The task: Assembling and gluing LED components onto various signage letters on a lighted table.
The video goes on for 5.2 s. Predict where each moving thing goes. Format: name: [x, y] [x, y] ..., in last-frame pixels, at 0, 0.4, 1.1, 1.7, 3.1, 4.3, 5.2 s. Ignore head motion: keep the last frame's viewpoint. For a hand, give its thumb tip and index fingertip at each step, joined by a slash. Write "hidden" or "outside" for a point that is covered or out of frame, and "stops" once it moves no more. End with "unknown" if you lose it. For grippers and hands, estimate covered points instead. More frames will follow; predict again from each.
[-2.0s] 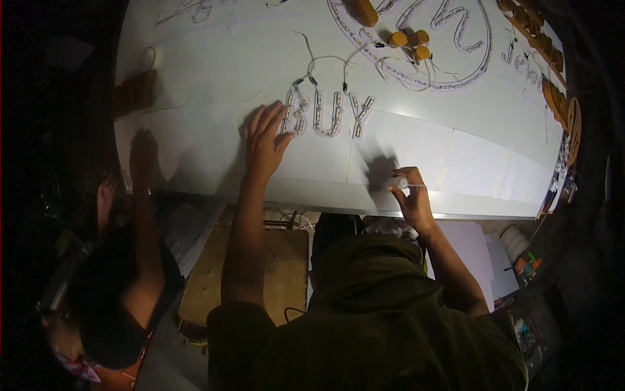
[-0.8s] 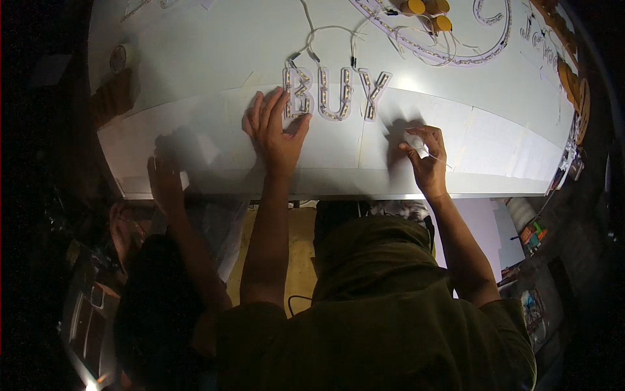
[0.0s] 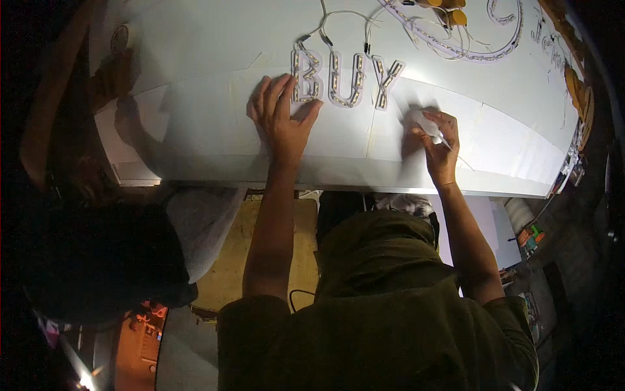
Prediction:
left hand: [314, 104]/[293, 80] [294, 101]/[288, 74] [296, 98]/[295, 75] [290, 93]/[293, 74] [291, 96]/[295, 77] [292, 99]/[295, 79] [295, 100]/[295, 86]
right hand: [413, 131]/[422, 113] [387, 174]/[379, 157] [334, 137]/[316, 98] [334, 137]/[316, 99] [337, 134]/[327, 90] [334, 134]/[328, 92] [327, 93]/[311, 60]

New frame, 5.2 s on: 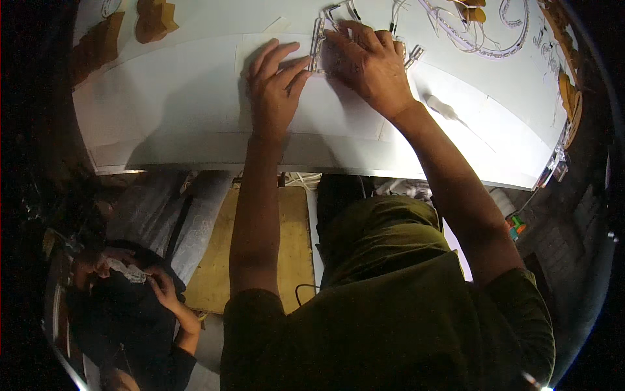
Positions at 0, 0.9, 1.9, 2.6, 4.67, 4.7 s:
left hand: [307, 73]/[309, 59] [307, 71]/[310, 57] [307, 72]/[319, 53] [303, 73]/[316, 54] [288, 65]/[291, 36] [284, 61]/[284, 32]
right hand: [342, 69]/[332, 33] [341, 68]/[330, 38] [342, 68]/[329, 40] [369, 89]/[367, 59] [349, 115]/[341, 74] [350, 114]/[342, 74]

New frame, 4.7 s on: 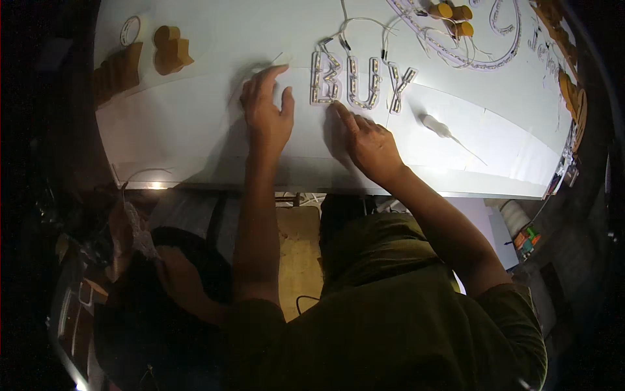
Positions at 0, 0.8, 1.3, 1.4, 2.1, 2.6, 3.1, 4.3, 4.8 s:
white glue bottle with long thin nozzle: [436, 125] [436, 125] [436, 125] [436, 125] [436, 125] [436, 125] [438, 130] [463, 81] [454, 83]
left hand: [288, 94]/[285, 67] [315, 94]/[327, 73] [313, 94]/[320, 72] [315, 94]/[324, 72] [314, 93]/[324, 74] [313, 95]/[321, 74] [312, 96]/[324, 75] stops
right hand: [351, 139]/[341, 102] [349, 140]/[338, 104] [346, 138]/[338, 101] [346, 138]/[339, 102] [391, 174]/[384, 146] [438, 155]/[446, 144] [423, 143]/[439, 120] [451, 92]/[452, 64] [431, 104]/[433, 70]

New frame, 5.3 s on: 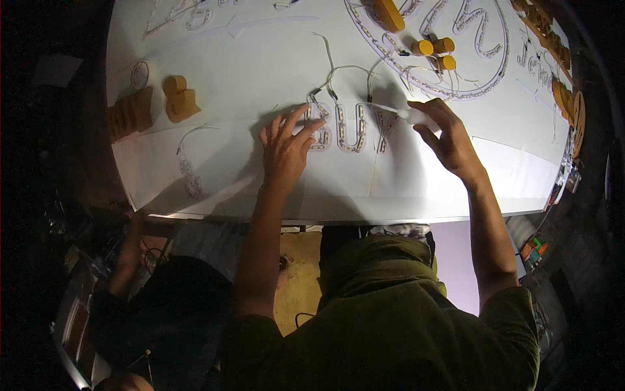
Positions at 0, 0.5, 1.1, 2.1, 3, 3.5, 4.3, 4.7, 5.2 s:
white glue bottle with long thin nozzle: [420, 118] [405, 89] [389, 87] [385, 87] [381, 86] [414, 96] [452, 162] [455, 175] [444, 161]
left hand: [310, 140]/[322, 122] [310, 141]/[321, 124] [312, 138]/[321, 125] [313, 140]/[319, 126] [315, 139]/[319, 125] [312, 140]/[318, 125] [303, 139]/[316, 111] stops
right hand: [418, 128]/[412, 104] [404, 98]/[396, 79] [393, 97]/[379, 75] [388, 98]/[376, 77] [380, 96]/[371, 78] [413, 108]/[406, 87] [438, 166]/[437, 148] [437, 178]/[439, 160] [428, 163]/[437, 152]

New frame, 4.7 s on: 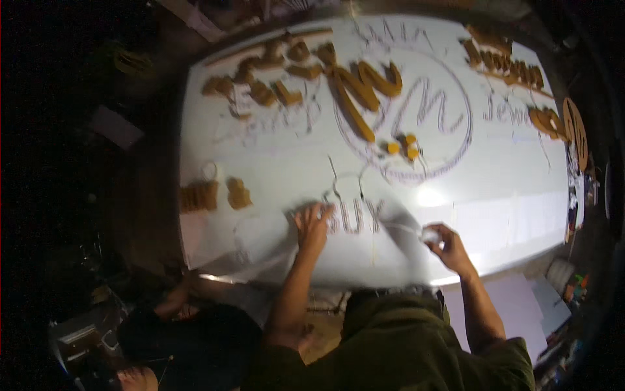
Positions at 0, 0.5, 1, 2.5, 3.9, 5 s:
left hand: [324, 225]/[331, 207] [324, 224]/[332, 207] [322, 221]/[330, 202] [326, 225]/[333, 205] [347, 230]/[348, 207] unknown
right hand: [424, 244]/[424, 230] [424, 236]/[429, 225] [427, 228]/[435, 219] [367, 232]/[360, 223] [369, 223]/[371, 217] [369, 226]/[371, 214]

